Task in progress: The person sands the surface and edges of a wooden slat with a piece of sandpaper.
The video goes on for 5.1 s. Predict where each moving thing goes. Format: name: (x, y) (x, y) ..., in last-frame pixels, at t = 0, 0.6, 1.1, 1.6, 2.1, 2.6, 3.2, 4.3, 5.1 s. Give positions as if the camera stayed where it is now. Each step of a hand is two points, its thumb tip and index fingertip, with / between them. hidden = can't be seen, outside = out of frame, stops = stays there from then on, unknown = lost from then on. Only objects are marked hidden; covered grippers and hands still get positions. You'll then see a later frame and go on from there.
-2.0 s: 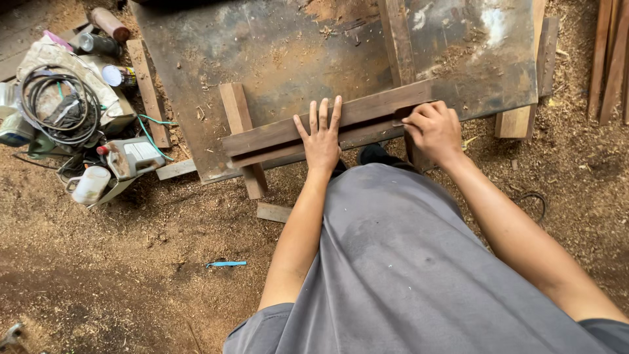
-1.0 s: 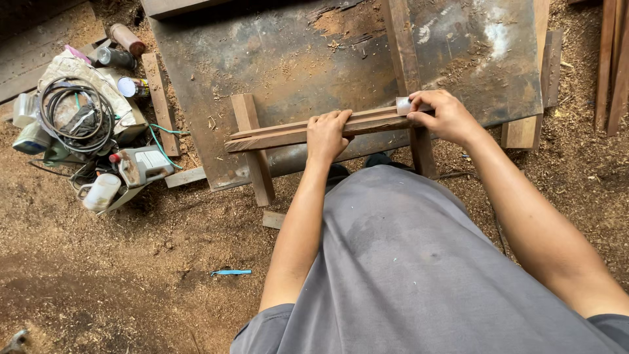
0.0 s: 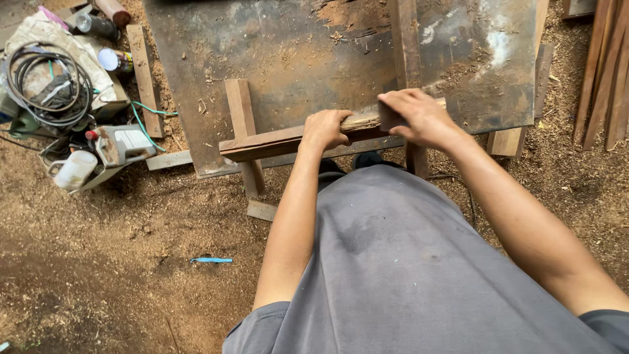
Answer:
grooved wooden slat: (332, 131) (335, 139) (330, 144) (322, 145) (320, 149) (315, 148) (329, 143) (329, 140) (328, 153)
piece of dark sandpaper: (388, 115) (368, 130) (315, 145) (264, 155) (251, 162) (236, 160) (268, 148) (250, 152) (299, 158)
left hand: (348, 145)/(351, 116) (347, 150)/(351, 116) (305, 179)/(281, 139) (268, 177)/(229, 143) (249, 178)/(222, 141) (211, 166)/(218, 134) (264, 169)/(232, 140) (265, 171)/(230, 140) (278, 177)/(268, 145)
right hand: (392, 135)/(382, 94) (373, 147)/(362, 113) (322, 160)/(306, 130) (273, 169)/(255, 142) (260, 175)/(239, 150) (245, 174)/(234, 157) (271, 148)/(271, 140) (248, 149)/(255, 146) (303, 174)/(310, 168)

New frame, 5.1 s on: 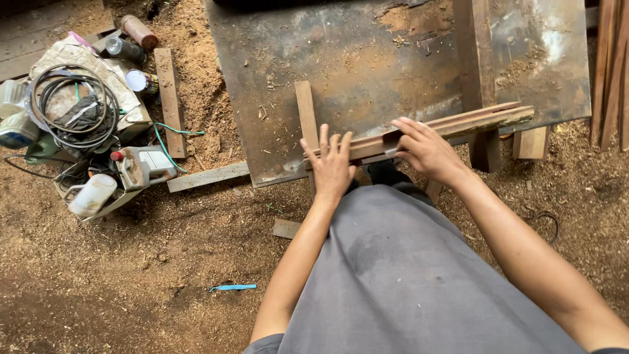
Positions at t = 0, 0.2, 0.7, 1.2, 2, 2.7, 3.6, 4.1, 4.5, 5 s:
piece of dark sandpaper: (391, 142) (382, 148) (423, 139) (468, 118) (472, 114) (490, 124) (467, 134) (449, 137) (412, 139) (401, 145)
left hand: (354, 168)/(348, 133) (366, 163)/(368, 133) (403, 160)/(406, 127) (405, 144)/(412, 118) (421, 144)/(420, 106) (412, 152)/(421, 124) (414, 160)/(421, 134) (413, 163)/(416, 133) (363, 179)/(356, 134) (350, 177)/(344, 146)
right hand: (397, 157)/(405, 150) (389, 163)/(383, 136) (428, 154)/(422, 120) (473, 135)/(464, 99) (473, 130)/(469, 91) (492, 142)/(488, 102) (469, 153)/(463, 115) (453, 157)/(445, 118) (414, 157)/(407, 122) (402, 161)/(398, 125)

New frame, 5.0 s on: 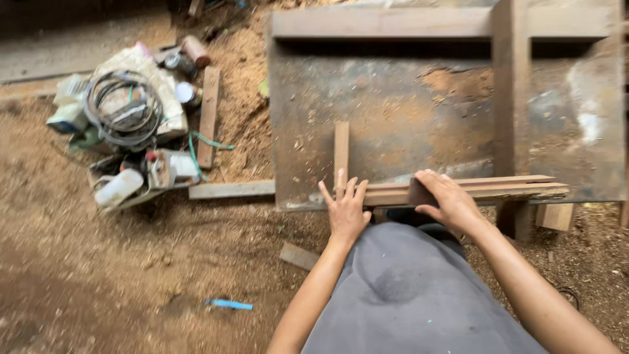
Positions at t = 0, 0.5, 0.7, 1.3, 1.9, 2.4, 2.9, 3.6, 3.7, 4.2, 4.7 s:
piece of dark sandpaper: (419, 192) (397, 184) (356, 191) (368, 190) (358, 191) (345, 180) (351, 183) (402, 181) (403, 180) (432, 175) (462, 173)
left hand: (363, 212)/(364, 182) (360, 201)/(351, 172) (357, 198)/(346, 171) (353, 200)/(338, 165) (369, 204)/(339, 167) (370, 200)/(340, 166) (372, 201)/(326, 165) (371, 202)/(351, 170) (377, 201)/(361, 170) (397, 208)/(393, 167) (413, 198)/(421, 170)
right hand: (417, 208)/(418, 173) (401, 201)/(394, 167) (361, 207)/(351, 174) (374, 207)/(368, 174) (360, 192)/(358, 188) (349, 184)/(350, 180) (357, 182)/(357, 178) (405, 182)/(406, 178) (407, 182)/(406, 178) (438, 179)/(437, 174) (468, 178)/(465, 173)

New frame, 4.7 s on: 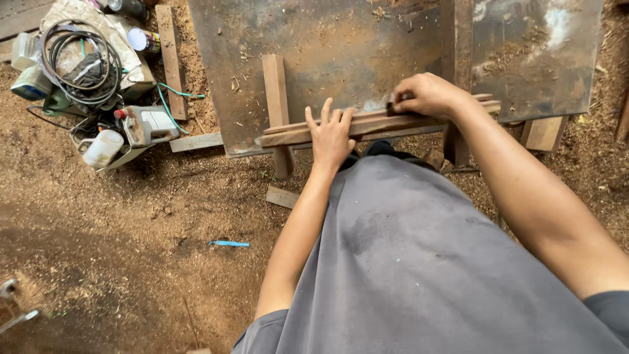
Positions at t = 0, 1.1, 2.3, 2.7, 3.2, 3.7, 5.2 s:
grooved wooden slat: (379, 123) (384, 123) (378, 122) (380, 122) (377, 124) (394, 122) (383, 122)
piece of dark sandpaper: (392, 108) (448, 104) (408, 108) (450, 103) (423, 106) (384, 115) (297, 126)
left hand: (347, 140)/(350, 109) (361, 134)/(365, 112) (360, 133)/(364, 113) (358, 134)/(363, 114) (340, 145)/(326, 102) (318, 152)/(297, 111) (303, 143)/(268, 105)
right hand: (396, 112)/(396, 107) (453, 104)/(451, 99) (414, 107)/(412, 104) (452, 99)/(450, 99) (427, 105)/(425, 102) (388, 114)/(386, 110) (300, 124)/(299, 120)

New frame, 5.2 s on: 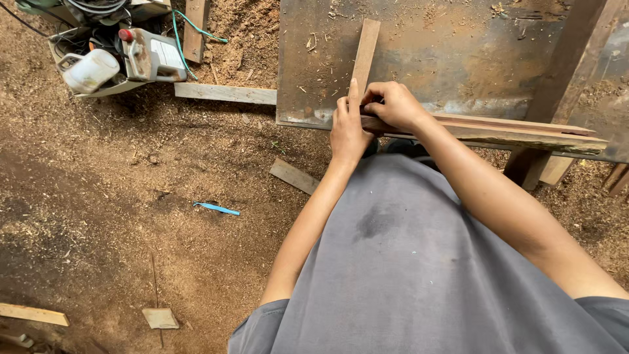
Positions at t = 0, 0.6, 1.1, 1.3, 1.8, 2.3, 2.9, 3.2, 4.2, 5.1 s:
grooved wooden slat: (478, 132) (484, 131) (475, 128) (470, 127) (474, 127) (475, 126) (492, 137) (487, 135) (479, 129) (483, 127)
piece of dark sandpaper: (365, 109) (367, 108) (448, 115) (441, 114) (470, 117) (452, 129) (381, 127) (445, 133) (367, 119) (363, 115)
left hand: (368, 130)/(351, 79) (376, 133)/(349, 81) (402, 143)/(410, 97) (411, 140)/(421, 99) (409, 131)/(424, 108) (402, 134)/(422, 97) (368, 134)/(373, 92) (363, 137)/(365, 94) (346, 123)/(352, 102) (344, 120)/(353, 94)
right hand: (369, 108)/(368, 103) (370, 110)/(368, 105) (454, 119)/(449, 105) (450, 123)/(445, 118) (476, 135)/(469, 126) (449, 148)/(452, 107) (387, 144)/(380, 106) (439, 151)/(444, 110) (371, 138)/(367, 97) (364, 135)/(364, 94)

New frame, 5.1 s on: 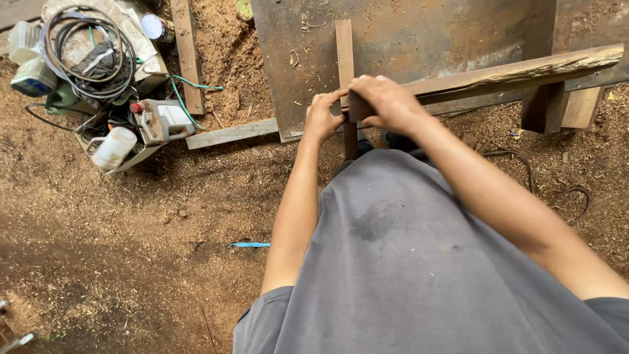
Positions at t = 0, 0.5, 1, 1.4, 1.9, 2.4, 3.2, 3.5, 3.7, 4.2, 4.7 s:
grooved wooden slat: (482, 83) (478, 90) (488, 95) (468, 101) (472, 85) (482, 79) (463, 89) (458, 89) (461, 92) (466, 92) (466, 91)
piece of dark sandpaper: (359, 105) (387, 104) (395, 110) (481, 102) (535, 74) (533, 71) (580, 61) (583, 56) (543, 70) (533, 75) (497, 82)
left hand: (343, 117)/(345, 90) (365, 122)/(363, 83) (380, 128)/(386, 86) (442, 133)/(446, 81) (460, 102)/(478, 74) (481, 95)/(486, 67) (480, 104)/(487, 55) (482, 102)/(482, 67) (487, 103)/(486, 70) (471, 107)/(484, 74) (481, 96)/(482, 71)
right hand: (365, 123)/(354, 85) (390, 122)/(386, 82) (400, 129)/(394, 89) (484, 119)/(482, 78) (534, 92)/(538, 50) (531, 96)/(538, 48) (577, 76)/(568, 40) (579, 63)/(566, 50) (551, 72)/(538, 62) (540, 80)/(533, 76) (509, 80)/(499, 82)

